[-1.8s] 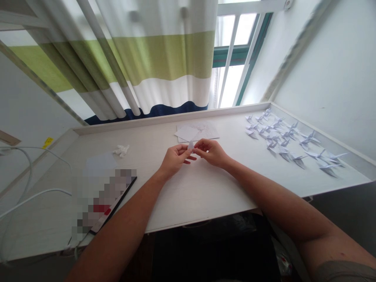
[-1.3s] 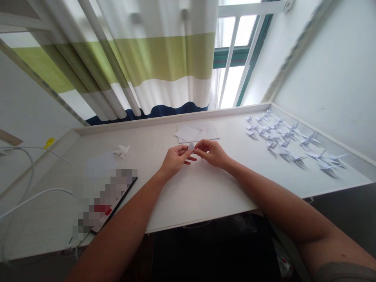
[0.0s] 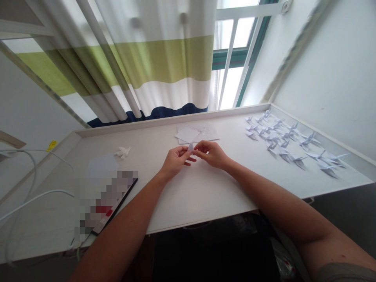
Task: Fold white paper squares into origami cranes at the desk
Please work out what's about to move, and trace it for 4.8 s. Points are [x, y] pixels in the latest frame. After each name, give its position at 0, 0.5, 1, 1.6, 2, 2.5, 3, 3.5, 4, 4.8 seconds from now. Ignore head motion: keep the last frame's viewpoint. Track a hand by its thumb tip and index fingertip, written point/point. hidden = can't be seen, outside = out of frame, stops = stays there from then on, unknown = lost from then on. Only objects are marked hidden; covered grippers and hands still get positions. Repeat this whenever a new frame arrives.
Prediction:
left hand: [196, 149]/[195, 151] [197, 149]/[195, 151] [197, 149]/[195, 150] [196, 149]/[195, 151] [196, 148]/[194, 150] [193, 147]/[191, 149] [195, 147]/[187, 149] [197, 151]/[192, 151] [195, 148]/[194, 149] [193, 147]/[188, 147]

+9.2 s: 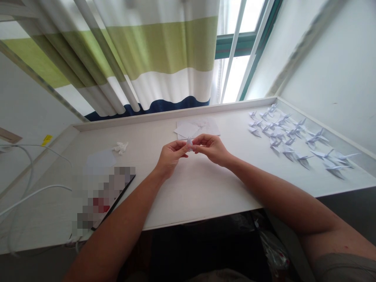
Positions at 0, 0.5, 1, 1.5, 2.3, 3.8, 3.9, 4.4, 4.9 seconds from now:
left hand: [193, 144]/[190, 146] [191, 143]/[186, 144] [193, 144]/[190, 143] [193, 145]/[187, 145] [193, 144]/[184, 144] [192, 145]/[185, 140] [192, 145]/[184, 138] [192, 145]/[186, 140] [192, 144]/[190, 142]
right hand: [190, 148]/[193, 146] [190, 150]/[192, 145] [191, 145]/[191, 143] [190, 147]/[191, 145] [191, 146]/[190, 143] [190, 147]/[195, 143] [190, 148]/[194, 143] [191, 147]/[194, 140] [191, 147]/[190, 139]

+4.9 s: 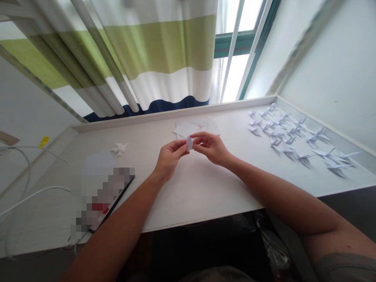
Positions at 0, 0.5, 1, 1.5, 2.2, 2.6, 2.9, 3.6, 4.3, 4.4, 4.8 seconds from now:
right hand: [191, 147]/[189, 139] [191, 148]/[191, 142] [190, 150]/[195, 149] [194, 151]/[194, 153] [190, 151]/[191, 153] [189, 146]/[196, 143] [189, 148]/[190, 146] [192, 146]/[192, 144] [190, 145]/[189, 140] [191, 145]/[190, 143] [192, 146]/[193, 148]

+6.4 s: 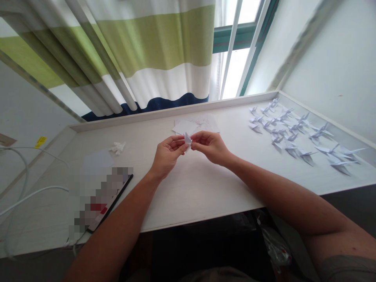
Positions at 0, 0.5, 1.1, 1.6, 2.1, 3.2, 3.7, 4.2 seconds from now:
left hand: [193, 147]/[186, 138] [193, 145]/[187, 139] [190, 142]/[189, 145] [187, 140]/[183, 143] [189, 143]/[190, 139] [188, 142]/[189, 142] [185, 140]/[186, 137] [187, 144]/[183, 144]
right hand: [188, 145]/[189, 141] [189, 144]/[189, 142] [188, 144]/[187, 143] [185, 148]/[186, 143] [186, 145]/[190, 145] [189, 141]/[191, 142] [194, 146]/[186, 149] [192, 152]/[185, 155]

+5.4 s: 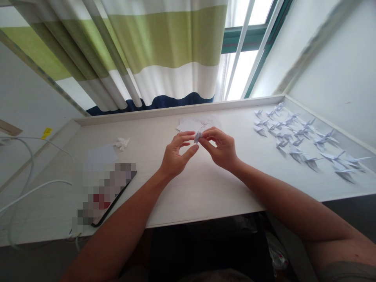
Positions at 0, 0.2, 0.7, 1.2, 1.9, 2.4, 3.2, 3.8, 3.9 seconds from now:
left hand: [199, 145]/[198, 141] [199, 144]/[198, 141] [199, 145]/[197, 145] [198, 143]/[194, 142] [197, 141]/[195, 141] [198, 141]/[195, 142] [194, 136]/[195, 140] [199, 141]/[196, 142] [197, 140]/[196, 141]
right hand: [197, 140]/[199, 141] [196, 140]/[198, 137] [196, 144]/[190, 134] [195, 146]/[192, 149] [199, 142]/[195, 137] [193, 144]/[196, 145] stops

